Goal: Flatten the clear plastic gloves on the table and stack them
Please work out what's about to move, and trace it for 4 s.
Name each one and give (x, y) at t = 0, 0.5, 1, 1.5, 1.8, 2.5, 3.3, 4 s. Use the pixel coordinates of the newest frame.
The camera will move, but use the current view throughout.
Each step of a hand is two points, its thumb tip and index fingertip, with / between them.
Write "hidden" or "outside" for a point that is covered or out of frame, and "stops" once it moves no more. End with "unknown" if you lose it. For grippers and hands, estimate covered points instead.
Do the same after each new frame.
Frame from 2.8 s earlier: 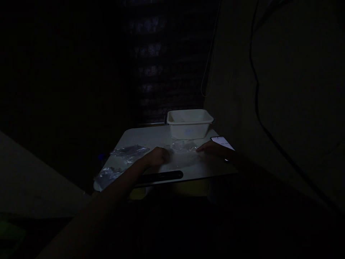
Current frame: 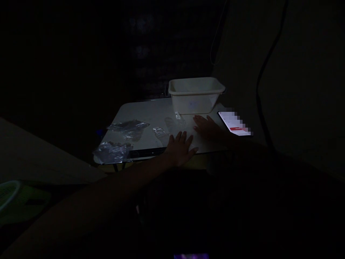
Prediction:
left hand: (198, 149)/(193, 136) (181, 135)/(176, 127) (185, 134)/(182, 126) unknown
right hand: (195, 129)/(192, 122) (189, 135)/(187, 126) (188, 131)/(184, 123) (194, 131)/(190, 124) (190, 132)/(185, 126) (193, 134)/(187, 129) (196, 129)/(192, 126) (193, 131)/(190, 124)

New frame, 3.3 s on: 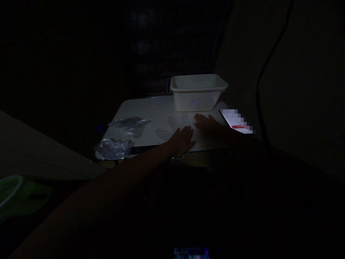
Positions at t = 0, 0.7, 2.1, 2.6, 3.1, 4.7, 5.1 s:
right hand: (197, 127)/(193, 123) (194, 129)/(192, 121) (192, 128)/(191, 120) (208, 119)/(208, 119) (209, 117)/(208, 117) (181, 124)/(174, 121) (182, 112)/(180, 119)

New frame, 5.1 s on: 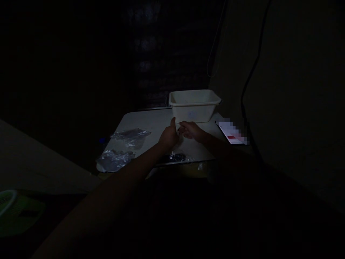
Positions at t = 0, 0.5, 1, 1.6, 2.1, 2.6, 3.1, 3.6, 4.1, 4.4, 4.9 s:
left hand: (177, 135)/(174, 118) (176, 144)/(176, 136) (180, 154)/(176, 146) (178, 168)/(182, 164) (179, 159)/(181, 146) (176, 167)/(186, 155) (181, 166)/(179, 166) (184, 166)/(185, 164) (181, 154)/(183, 145) (183, 157)/(183, 145) (183, 163)/(182, 144)
right hand: (180, 124)/(179, 131) (187, 135)/(184, 133) stops

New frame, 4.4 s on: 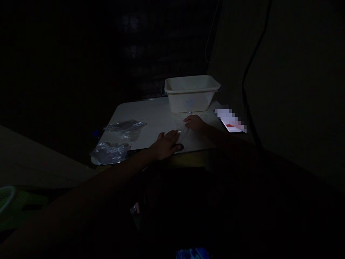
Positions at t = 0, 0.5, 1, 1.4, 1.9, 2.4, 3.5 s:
left hand: (180, 147)/(181, 135) (180, 153)/(180, 134) (180, 158)/(180, 135) (178, 147)/(177, 132) (183, 146)/(182, 133) (185, 152)/(182, 135) (181, 154)/(186, 148)
right hand: (186, 125)/(183, 123) (186, 125)/(183, 122) (186, 125)/(184, 122) (187, 123)/(183, 121) (180, 127)/(177, 120) (178, 131)/(176, 124) (174, 129)/(173, 122)

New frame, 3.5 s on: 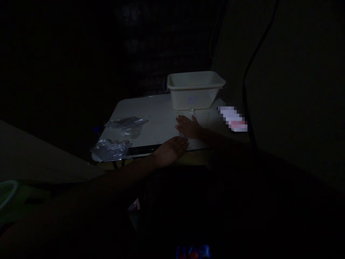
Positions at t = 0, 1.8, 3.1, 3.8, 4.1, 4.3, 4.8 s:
clear plastic glove: (192, 135) (196, 130) (196, 130) (194, 130) (194, 130) (195, 129) (196, 120)
left hand: (183, 151)/(188, 146) (189, 132)/(188, 123) (198, 133)/(196, 125) (184, 148)/(184, 122) (178, 155)/(185, 136) (183, 149)/(188, 143) (183, 118)/(184, 124)
right hand: (176, 127)/(175, 120) (208, 117)/(205, 114) (204, 116)/(201, 111) (203, 124)/(196, 121) (203, 127)/(196, 123) (204, 128)/(197, 123) (205, 118)/(200, 120)

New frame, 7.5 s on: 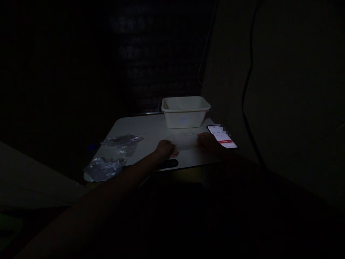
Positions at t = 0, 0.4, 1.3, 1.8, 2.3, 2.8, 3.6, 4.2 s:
left hand: (176, 147)/(174, 142) (174, 145)/(171, 144) (182, 153)/(176, 142) (182, 148)/(175, 139) stops
right hand: (198, 140)/(196, 137) (200, 144)/(196, 139) (176, 148)/(176, 140) (191, 143)/(189, 138) (183, 146)/(182, 138) (188, 145)/(188, 136) (182, 146)/(180, 140) (187, 145)/(186, 137)

